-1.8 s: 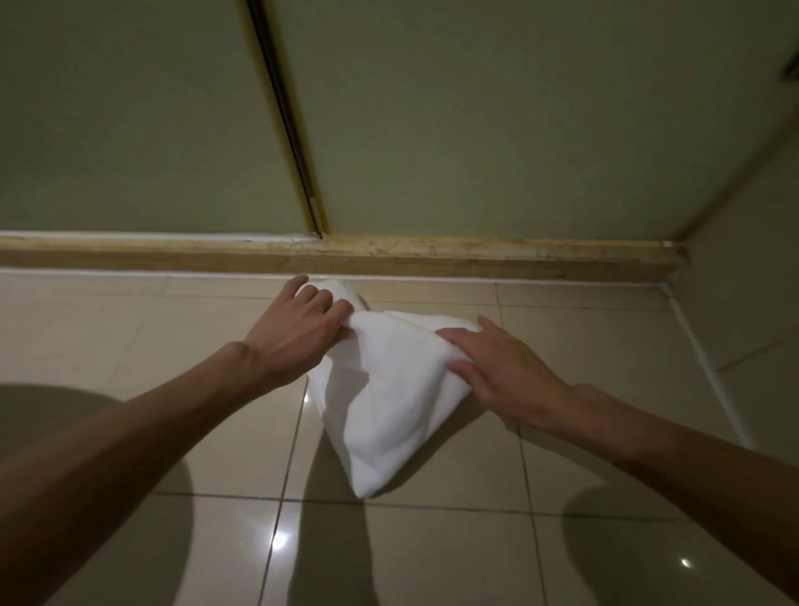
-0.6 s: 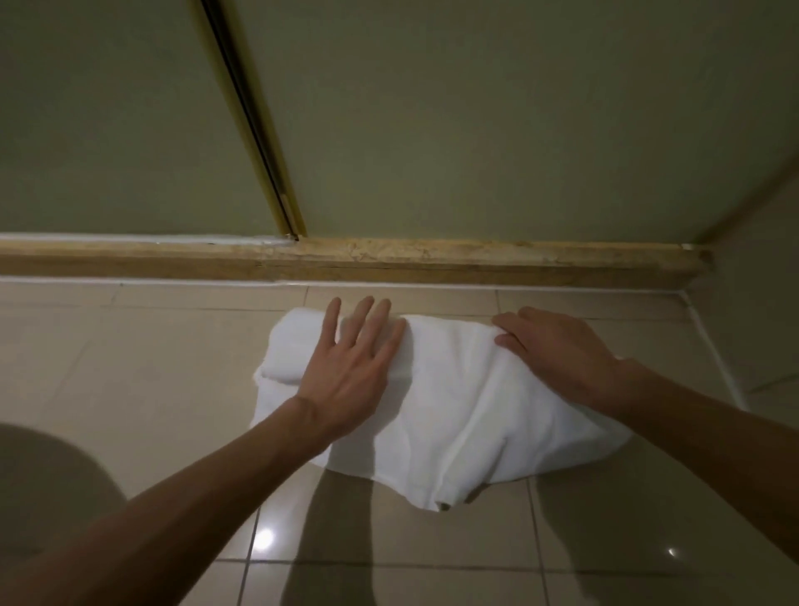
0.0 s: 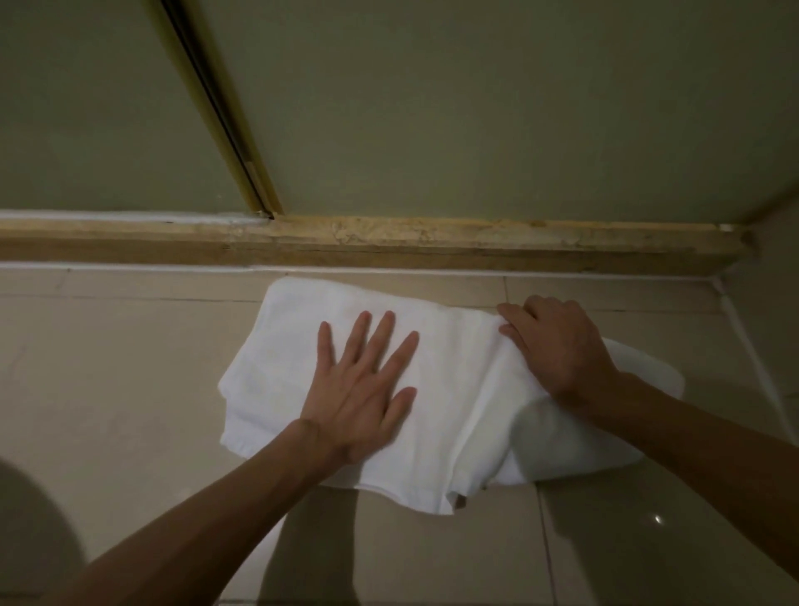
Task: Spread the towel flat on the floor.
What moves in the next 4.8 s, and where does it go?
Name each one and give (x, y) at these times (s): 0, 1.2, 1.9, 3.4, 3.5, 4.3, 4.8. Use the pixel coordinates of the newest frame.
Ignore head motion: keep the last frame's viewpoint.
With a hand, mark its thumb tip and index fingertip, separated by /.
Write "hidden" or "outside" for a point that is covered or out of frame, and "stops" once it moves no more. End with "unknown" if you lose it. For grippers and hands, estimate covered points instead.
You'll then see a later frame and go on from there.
white towel: (439, 392) (417, 419) (414, 425) (416, 413) (415, 413) (411, 406) (407, 425)
left hand: (415, 383)/(414, 326) (394, 428)/(382, 361) (372, 506)/(375, 412) (347, 472)/(372, 418) (340, 463)/(366, 415) (353, 487)/(364, 417) (321, 435)/(327, 404)
right hand: (510, 330)/(510, 315) (417, 472)/(412, 393) (444, 528)/(437, 443) (445, 522)/(457, 483) (446, 533)/(453, 479) (463, 481)/(462, 472) (429, 494)/(442, 495)

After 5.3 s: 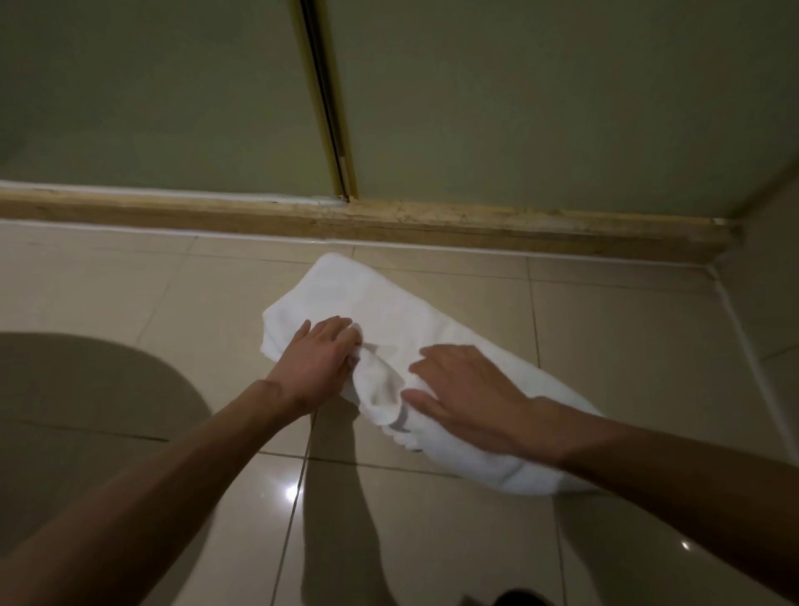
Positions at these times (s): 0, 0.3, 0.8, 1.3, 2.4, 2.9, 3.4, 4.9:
white towel: (412, 365) (411, 379) (421, 391) (420, 401) (402, 403) (380, 409) (362, 409) (434, 456)
left hand: (351, 354)/(353, 347) (356, 370)/(356, 339) (326, 348)/(344, 337) (309, 352)/(337, 337) (315, 365)/(339, 340) (330, 337)/(341, 333) (330, 333)/(315, 322) (434, 378)/(436, 347)
right hand: (405, 390)/(412, 375) (419, 400)/(424, 358) (459, 360)/(464, 343) (483, 366)/(469, 357) (413, 382)/(412, 368) (385, 387)/(384, 372) (338, 472)/(343, 447) (361, 326)/(362, 323)

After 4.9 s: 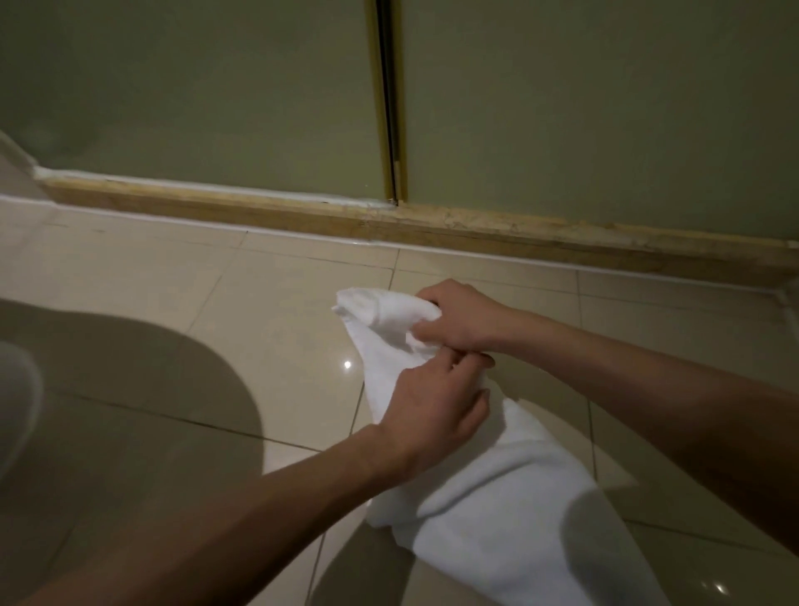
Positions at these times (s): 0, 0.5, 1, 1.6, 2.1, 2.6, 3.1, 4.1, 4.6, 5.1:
white towel: (481, 469) (487, 446) (493, 410) (494, 403) (509, 381) (511, 393) (508, 377) (524, 346) (520, 347) (528, 355)
left hand: (485, 389)/(488, 358) (403, 323)/(377, 262) (458, 301)/(406, 249) (364, 300)/(346, 234) (342, 328)/(343, 286) (383, 344)/(385, 318) (386, 325)/(389, 319) (343, 354)/(348, 344) (382, 307)/(353, 292) (368, 323)/(368, 280)
right hand: (411, 331)/(412, 327) (468, 309)/(445, 303) (478, 264)/(453, 261) (503, 283)/(476, 256) (625, 280)/(592, 261) (518, 333)/(506, 296) (541, 425)/(529, 416) (632, 389)/(641, 362) (531, 322)/(531, 290) (539, 323)/(551, 323)

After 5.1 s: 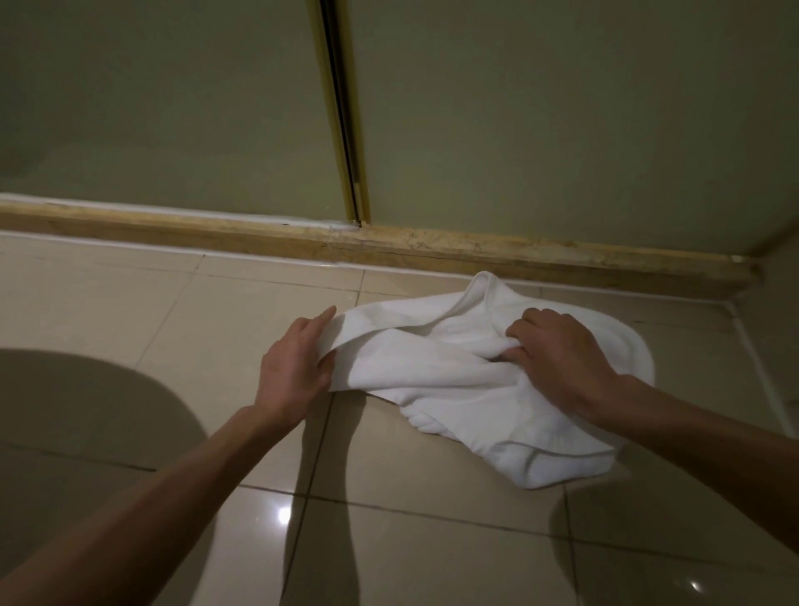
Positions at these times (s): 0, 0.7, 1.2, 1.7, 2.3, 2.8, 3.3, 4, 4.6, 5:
white towel: (494, 377) (517, 395) (509, 388) (492, 416) (469, 414) (465, 477) (454, 481) (452, 430) (476, 433) (490, 439)
left hand: (330, 351)/(329, 305) (329, 368)/(339, 329) (334, 366)/(317, 340) (375, 369)/(379, 310) (413, 399)/(418, 388) (428, 530)/(433, 497) (413, 434)/(408, 370) (383, 365)/(384, 368) (424, 431)/(407, 424) (422, 434)/(416, 424)
right hand: (504, 344)/(515, 344) (604, 271)/(600, 271) (619, 257)/(612, 255) (437, 517)/(439, 506) (452, 456)/(445, 459) (479, 405)/(476, 388) (485, 414)/(484, 412) (490, 395)/(487, 398) (519, 324)/(526, 333) (545, 353)/(564, 367)

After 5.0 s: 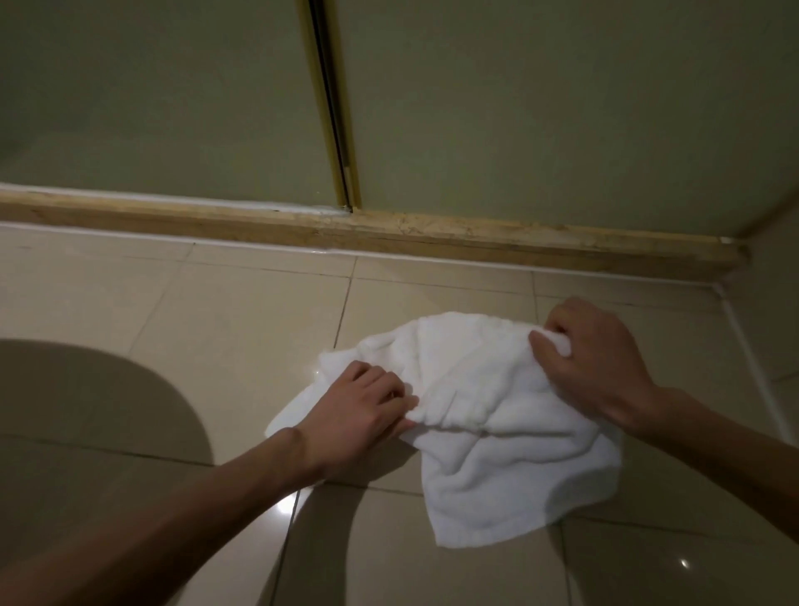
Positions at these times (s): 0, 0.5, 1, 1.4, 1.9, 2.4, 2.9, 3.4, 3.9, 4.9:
white towel: (481, 419) (474, 433) (464, 433) (457, 424) (447, 422) (448, 417) (439, 401) (438, 401) (434, 405) (413, 388)
left hand: (414, 415)/(408, 406) (400, 408)/(407, 388) (388, 356)/(379, 339) (379, 319)/(378, 331) (396, 339)/(398, 351) (371, 309)/(372, 321) (319, 309)/(309, 304) (348, 289)/(331, 283) (366, 283)/(363, 274) (384, 327)/(381, 295)
right hand: (535, 334)/(553, 347) (494, 337)/(493, 318) (491, 346)/(493, 332) (495, 332)/(491, 322) (489, 328)/(481, 316) (507, 337)/(505, 332) (532, 334)/(523, 330) (431, 301)/(442, 281) (452, 320)/(445, 286) (403, 337)/(403, 302)

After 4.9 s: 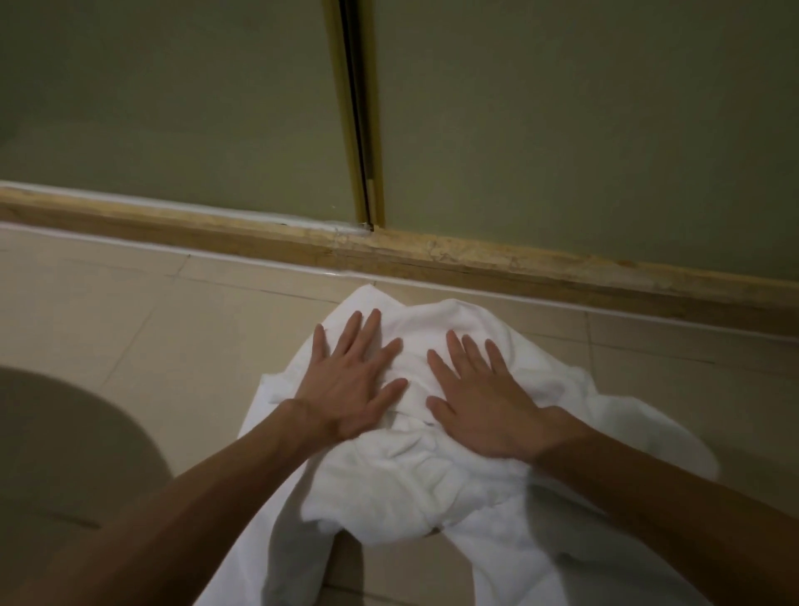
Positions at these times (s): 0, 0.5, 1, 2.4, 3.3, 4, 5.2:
white towel: (437, 457) (420, 444) (446, 449) (404, 499) (459, 512) (502, 534) (603, 571)
left hand: (405, 380)/(402, 334) (359, 340)/(353, 302) (308, 459)/(296, 398) (441, 558)/(438, 467) outside/(489, 514) outside/(680, 584) outside/(751, 495)
right hand: (427, 392)/(428, 344) (403, 358)/(395, 314) (323, 431)/(306, 381) outside/(510, 554) outside outside outside

